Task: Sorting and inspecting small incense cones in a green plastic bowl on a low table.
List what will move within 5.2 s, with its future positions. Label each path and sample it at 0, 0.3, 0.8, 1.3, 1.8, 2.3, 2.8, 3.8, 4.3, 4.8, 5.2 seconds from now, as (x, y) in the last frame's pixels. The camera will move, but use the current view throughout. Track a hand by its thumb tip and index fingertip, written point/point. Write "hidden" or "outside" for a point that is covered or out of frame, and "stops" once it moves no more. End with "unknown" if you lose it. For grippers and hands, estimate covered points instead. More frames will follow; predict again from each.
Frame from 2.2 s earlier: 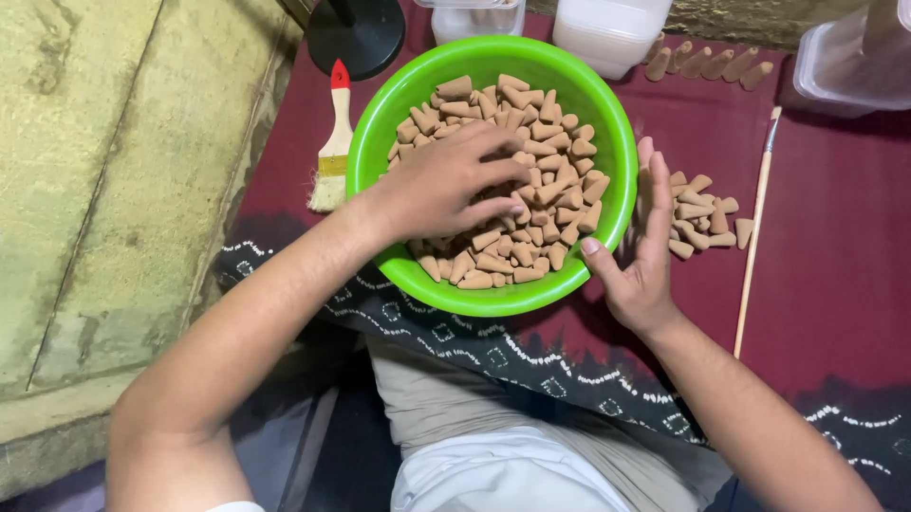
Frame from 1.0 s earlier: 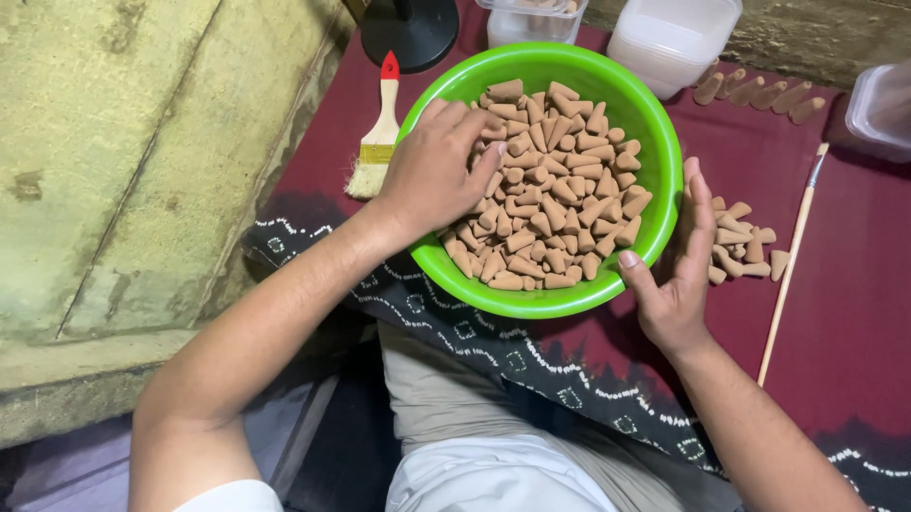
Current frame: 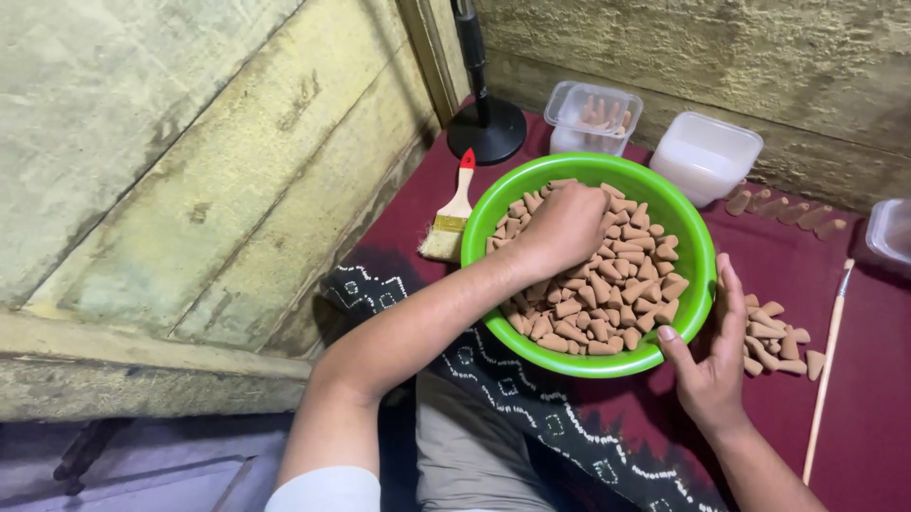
brown incense cone: hidden hidden hidden hidden hidden (697, 267) (701, 309) (754, 325) hidden hidden hidden
left hand: (596, 214)/(591, 238) (585, 226)/(590, 240) (596, 232)/(606, 198) (582, 229)/(608, 205) (576, 224)/(613, 182) (675, 277)/(699, 256) (671, 292)/(704, 296) (676, 276)/(695, 238) (679, 310)/(698, 287) (643, 235)/(644, 224) (648, 293)/(651, 278)
right hand: (665, 329)/(726, 263) (665, 331)/(730, 268) (666, 332)/(732, 270) (664, 331)/(734, 270) (664, 330)/(728, 267) (663, 329)/(727, 270) (691, 310)/(712, 290) (762, 316)/(771, 304) (684, 319)/(700, 312) (755, 319)/(756, 315) (692, 326)/(693, 319)

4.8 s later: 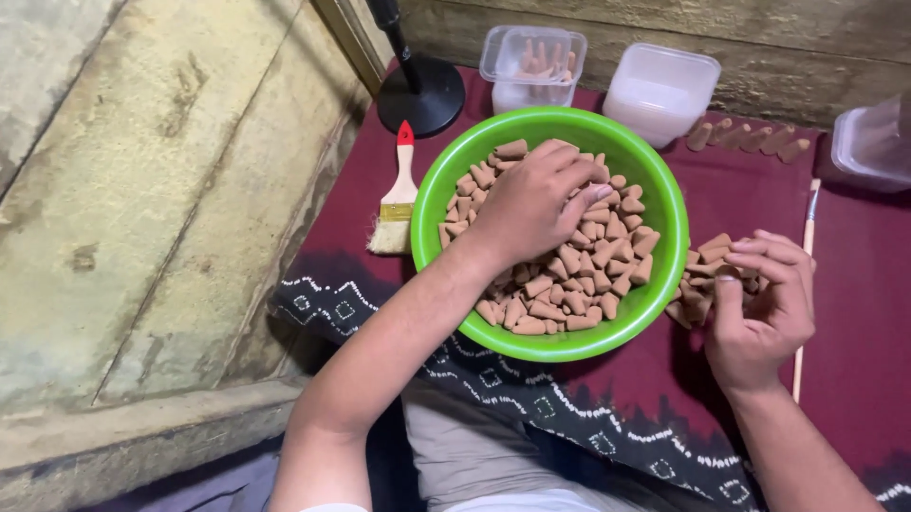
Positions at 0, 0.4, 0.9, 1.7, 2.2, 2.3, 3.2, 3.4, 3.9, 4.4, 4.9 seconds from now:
brown incense cone: hidden hidden (657, 262) (722, 250) hidden hidden hidden hidden hidden hidden hidden
left hand: (606, 195)/(606, 181) (619, 257)/(620, 237) (644, 278)/(654, 265) (639, 286)/(665, 228) (629, 276)/(646, 224) (643, 293)/(665, 218) (629, 267)/(638, 250) (623, 249)/(629, 239) (554, 209)/(589, 190) (582, 191)/(577, 175) (540, 187)/(576, 171)
right hand: (733, 266)/(734, 262) (671, 287)/(671, 279) (669, 280)/(682, 271) (744, 251)/(745, 248) (729, 268)/(711, 258) (731, 268)/(710, 257) (716, 255)/(705, 252) (715, 255)/(703, 254) stops

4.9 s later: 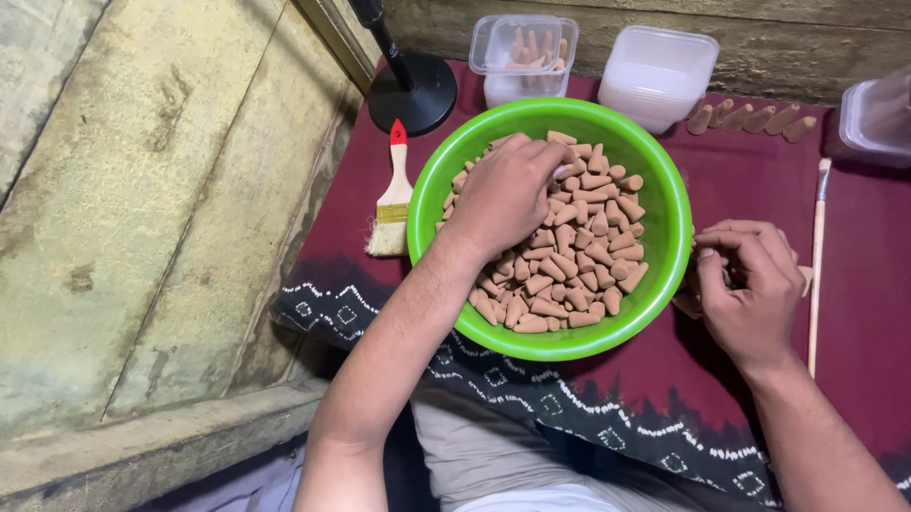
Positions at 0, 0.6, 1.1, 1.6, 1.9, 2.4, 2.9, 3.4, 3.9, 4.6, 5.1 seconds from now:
brown incense cone: hidden hidden hidden hidden hidden hidden (591, 263) (647, 298) (662, 259) (658, 264) (656, 267)
left hand: (534, 179)/(570, 160) (589, 205)/(607, 184) (592, 211)/(598, 199) (609, 203)/(607, 209) (621, 265)/(622, 251) (592, 242)/(582, 233) (600, 264)/(601, 256) (644, 306)/(647, 295) (500, 222)/(499, 210) (556, 277)/(577, 262) (547, 316)/(550, 300)
right hand: (713, 244)/(701, 245) (710, 246)/(700, 245) (710, 247)/(700, 246) (710, 249)/(696, 245) (709, 252)/(695, 250) (708, 250)/(695, 249) (703, 263)/(701, 251) (654, 302)/(654, 293) (665, 267)/(683, 271) (669, 266)/(683, 265) (672, 265)/(682, 266)

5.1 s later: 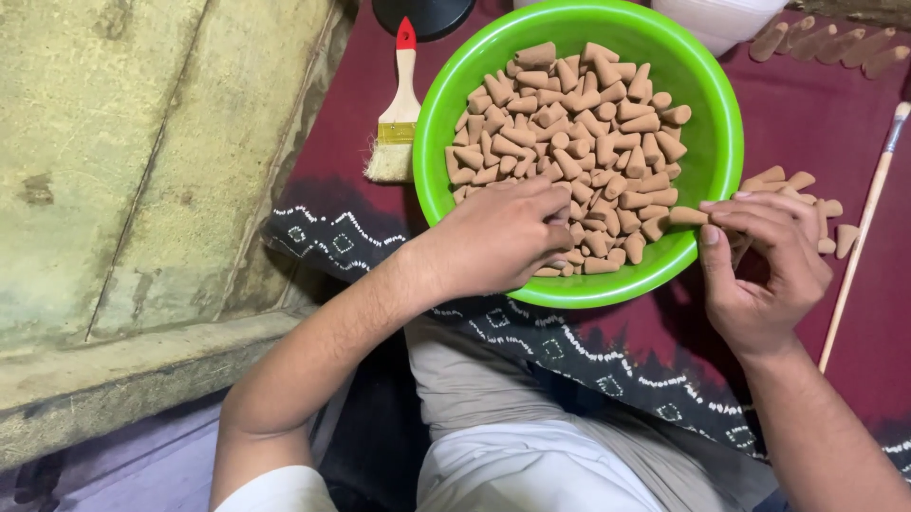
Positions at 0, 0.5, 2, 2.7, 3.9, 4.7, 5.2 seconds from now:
green plastic bowl of incense cones: (578, 152) (578, 152) (573, 163) (575, 169) (574, 154) (595, 198) (584, 236)
brown incense cone: (688, 216) (681, 249) stops
left hand: (558, 262)/(562, 245) (627, 263)/(634, 246) (420, 132)/(456, 131) (405, 147)/(441, 119) (392, 113)/(424, 74) (437, 126)/(459, 123) (434, 138)/(449, 170)
right hand: (707, 215)/(718, 217) (666, 270)/(688, 252) (812, 166)/(801, 204) (805, 166)/(794, 203) (694, 232)/(734, 162) (755, 189)/(787, 153) (806, 180)/(794, 186)

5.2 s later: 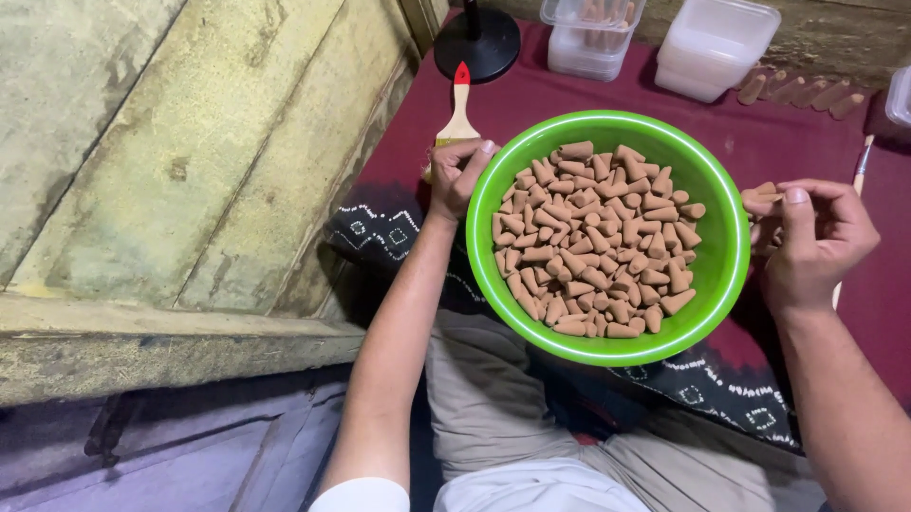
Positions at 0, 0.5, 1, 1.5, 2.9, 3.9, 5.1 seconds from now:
brown incense cone: hidden hidden hidden hidden hidden (775, 251) (755, 235)
left hand: (491, 144)/(498, 174) (488, 145)/(484, 183) (485, 138)/(496, 172) (479, 134)/(498, 146) (471, 136)/(492, 143) (567, 169)/(560, 158) (581, 275)/(593, 234)
right hand: (791, 182)/(783, 190) (774, 187)/(766, 190) (764, 189)/(755, 198) (629, 229)/(626, 203) (567, 200)/(568, 188) (789, 249)/(807, 241) (767, 270)/(770, 262)

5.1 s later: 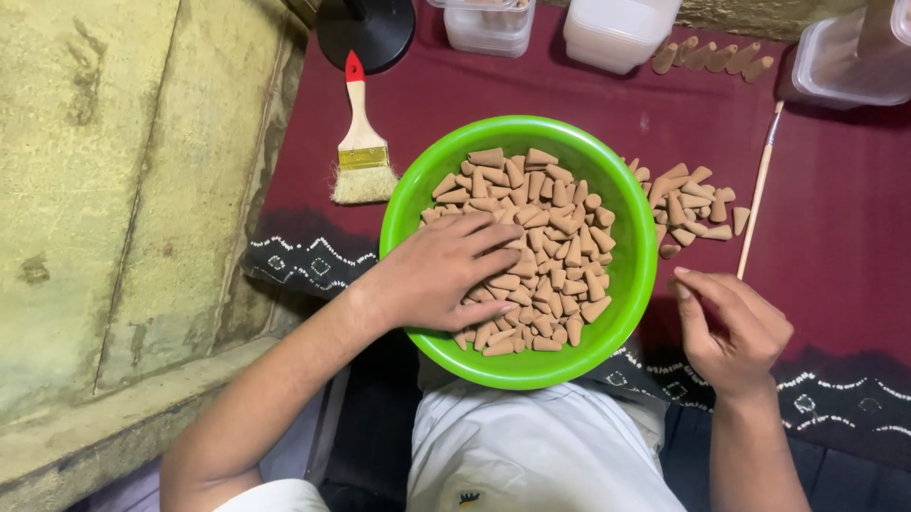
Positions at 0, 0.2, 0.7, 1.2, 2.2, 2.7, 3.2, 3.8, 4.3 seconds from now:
green plastic bowl of incense cones: (518, 252) (517, 252) (518, 252) (520, 250) (527, 269) (523, 269) (525, 271) (515, 257) (512, 252)
left hand: (506, 309)/(514, 261) (489, 302)/(485, 268) (491, 267)/(480, 263) (486, 259)/(471, 254) (452, 243)/(455, 221) (454, 244)/(454, 222) (456, 249)/(456, 226) stops
right hand: (680, 280)/(682, 274) (649, 261)/(646, 257) (509, 301)/(491, 243) (558, 316)/(551, 291) (513, 314)/(499, 258) (533, 307)/(515, 277) (557, 252)/(557, 240) (568, 231)/(556, 206) (525, 250)/(521, 238)

